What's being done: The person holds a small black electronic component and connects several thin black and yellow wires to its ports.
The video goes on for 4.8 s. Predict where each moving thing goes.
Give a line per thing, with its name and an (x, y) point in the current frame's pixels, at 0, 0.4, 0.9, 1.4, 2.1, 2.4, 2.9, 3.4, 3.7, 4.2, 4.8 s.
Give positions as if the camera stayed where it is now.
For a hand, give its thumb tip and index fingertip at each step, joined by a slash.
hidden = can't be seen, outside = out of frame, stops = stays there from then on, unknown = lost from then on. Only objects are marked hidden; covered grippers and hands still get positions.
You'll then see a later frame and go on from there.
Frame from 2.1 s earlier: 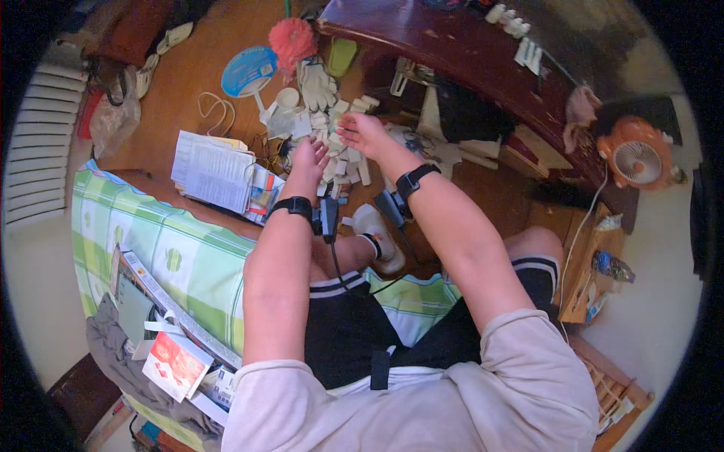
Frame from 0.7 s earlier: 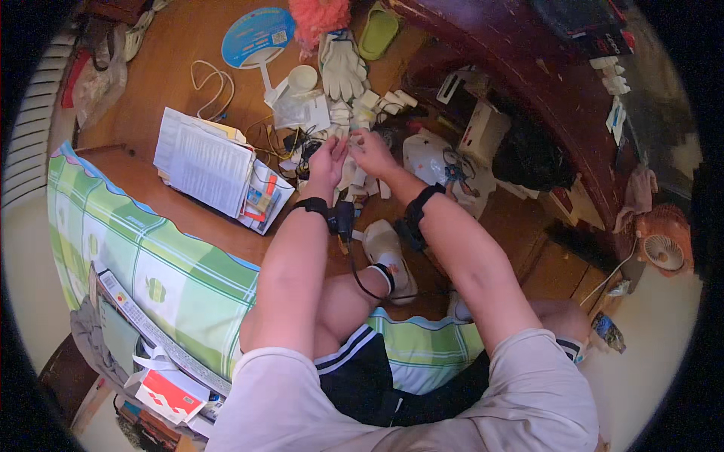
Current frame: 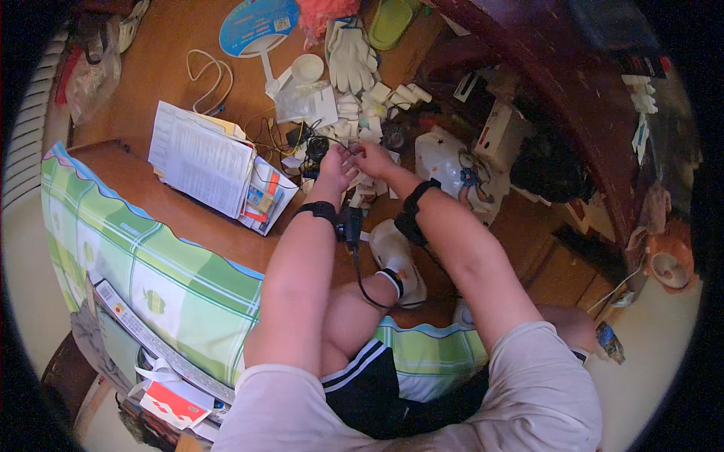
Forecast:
black power adapter with thin cable: (318, 148) (310, 154) (331, 96) (386, 112) (357, 207) (374, 106) (435, 104) (452, 180) (466, 227) (579, 211) (622, 357)
left hand: (338, 140)/(348, 142) (344, 138)/(319, 126) (322, 105)/(315, 109) (321, 63)/(356, 104) (308, 22)/(306, 99) (297, 53)/(336, 74) (393, 109)/(412, 125) (429, 98)/(384, 175) (519, 77)/(477, 178) (479, 87)/(488, 117) (623, 275)/(585, 299)
right hand: (353, 155)/(355, 148) (350, 138)/(353, 136) (367, 101)/(368, 103) (408, 123)/(409, 97) (355, 130)/(352, 138) (400, 95)/(384, 120) (556, 26)/(514, 57) (458, 124)/(445, 117) (384, 199)/(371, 196) (546, 185)/(507, 205) (664, 302)/(647, 301)

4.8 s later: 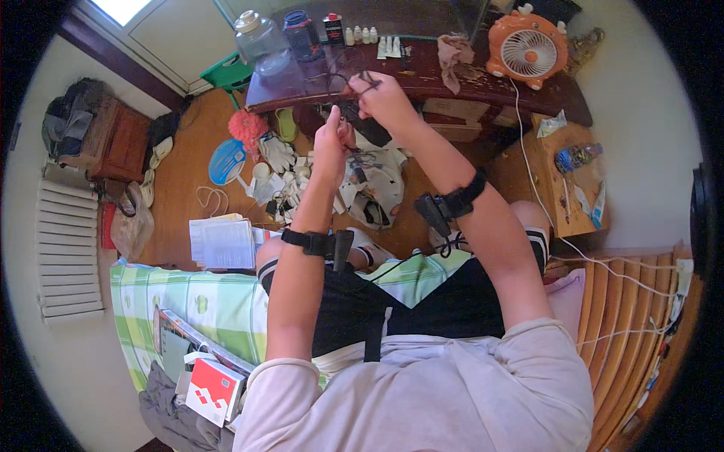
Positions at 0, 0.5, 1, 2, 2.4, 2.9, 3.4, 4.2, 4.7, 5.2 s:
black power adapter with thin cable: (348, 111) (440, 186) (438, 175) (414, 171) (385, 131) (394, 129) (399, 134) (411, 123) (399, 117) (399, 110)
left hand: (334, 104)/(339, 130) (412, 67)/(411, 98) (406, 100)/(422, 116) (428, 149)/(424, 157) (408, 121)/(404, 115) (396, 102)/(398, 108) (395, 114)/(398, 112) (414, 126)/(407, 101) (402, 115)/(395, 102) (389, 104)/(391, 103)
right hand: (351, 75)/(348, 90) (409, 132)/(407, 150) (434, 116)/(443, 139) (463, 95)/(467, 111) (439, 115)/(435, 128) (419, 123)/(417, 124) (429, 114)/(424, 116) (430, 120)/(434, 122) (415, 128)/(417, 133) (402, 137)/(406, 153)

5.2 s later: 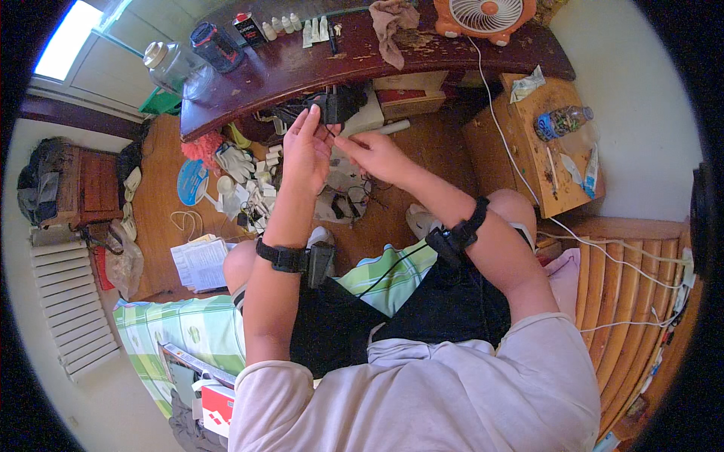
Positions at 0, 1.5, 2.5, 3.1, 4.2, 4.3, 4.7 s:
black power adapter with thin cable: (328, 108) (346, 127) (351, 125) (349, 132) (341, 115) (344, 116) (336, 115)
left hand: (313, 106)/(317, 102) (343, 122)/(334, 114) (334, 110)/(341, 112) (346, 122)/(340, 116) (328, 111)/(326, 110) (332, 110)/(330, 109) (328, 103)/(324, 105)
right hand: (338, 140)/(348, 155) (363, 120)/(363, 135) (362, 115)/(370, 123) (368, 100)/(371, 114) (340, 138)/(343, 154) (341, 138)/(343, 153) (343, 144)/(347, 154)

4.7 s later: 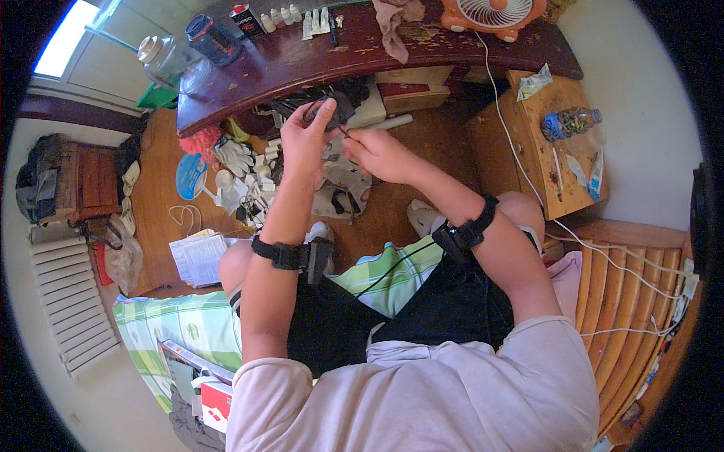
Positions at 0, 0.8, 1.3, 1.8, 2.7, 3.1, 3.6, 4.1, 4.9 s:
black power adapter with thin cable: (337, 111) (342, 125) (360, 145) (347, 131) (338, 109) (359, 128) (361, 140) (355, 134) (340, 105)
left hand: (329, 98)/(325, 99) (332, 108)/(332, 112) (364, 136)/(354, 131) (352, 124)/(342, 123) (323, 102)/(328, 107) (346, 113)/(352, 117) (358, 128)/(355, 129) (351, 125)/(345, 127) (323, 97)/(331, 106)
right hand: (344, 140)/(348, 150) (360, 113)/(365, 126) (369, 99)/(374, 117) (358, 117)/(360, 130) (347, 128)/(352, 144) (370, 107)/(373, 117) (366, 110)/(371, 119) (362, 111)/(364, 114) (348, 130)/(354, 147)

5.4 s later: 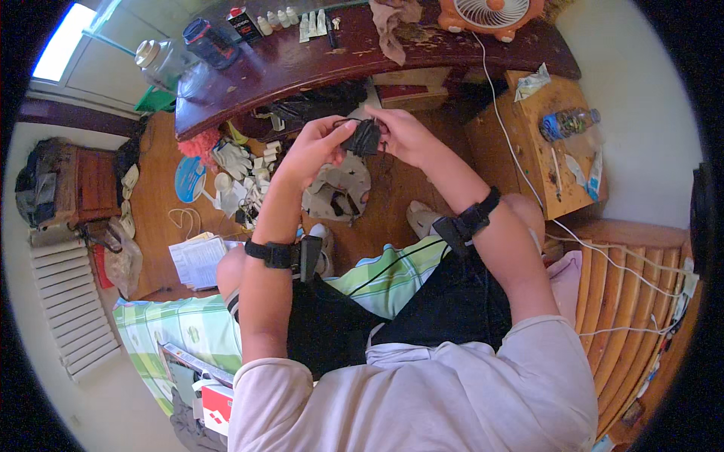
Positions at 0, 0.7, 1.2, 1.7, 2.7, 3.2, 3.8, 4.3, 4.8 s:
black power adapter with thin cable: (362, 137) (352, 132) (344, 114) (351, 114) (357, 128) (341, 110) (350, 119) (362, 140) (354, 132)
left hand: (353, 119)/(356, 126) (349, 120)/(346, 127) (328, 103)/(335, 113) (331, 98)/(341, 106) (354, 112)/(353, 119) (327, 100)/(332, 113) (332, 98)/(337, 109) (355, 120)/(356, 129) (352, 116)/(348, 124)
right hand: (369, 105)/(376, 117) (361, 115)/(361, 127) (351, 129)/(354, 146) (371, 117)/(372, 121) (367, 104)/(367, 118) (349, 134)/(350, 150) (368, 112)/(370, 123) (374, 100)/(385, 114) (368, 112)/(365, 125)

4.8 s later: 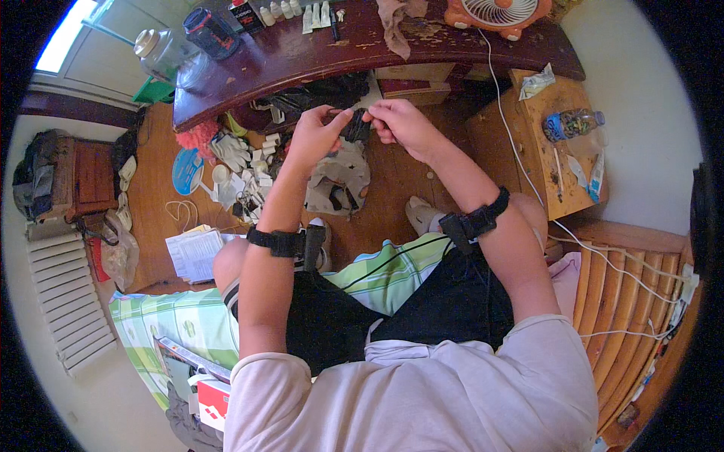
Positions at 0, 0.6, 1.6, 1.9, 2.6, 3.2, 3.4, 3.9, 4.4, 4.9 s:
black power adapter with thin cable: (355, 125) (345, 112) (364, 136) (360, 135) (348, 119) (349, 111) (346, 112) (337, 140) (330, 162) (332, 194)
left hand: (353, 109)/(349, 117) (335, 100)/(336, 110) (360, 118)/(360, 126) (359, 120)/(354, 129) (344, 108)/(342, 116) (337, 104)/(338, 110) (333, 107)/(336, 116) (324, 134)/(326, 143) (318, 158)/(321, 170) (316, 187)/(298, 180)
right hand: (370, 105)/(367, 119) (353, 131)/(350, 144) (375, 105)/(381, 119) (374, 105)/(375, 119) (359, 124)/(355, 137) (360, 119)/(360, 127) (358, 116)/(359, 117) (344, 133)/(339, 138) (335, 156)/(334, 159) (331, 189)/(333, 186)

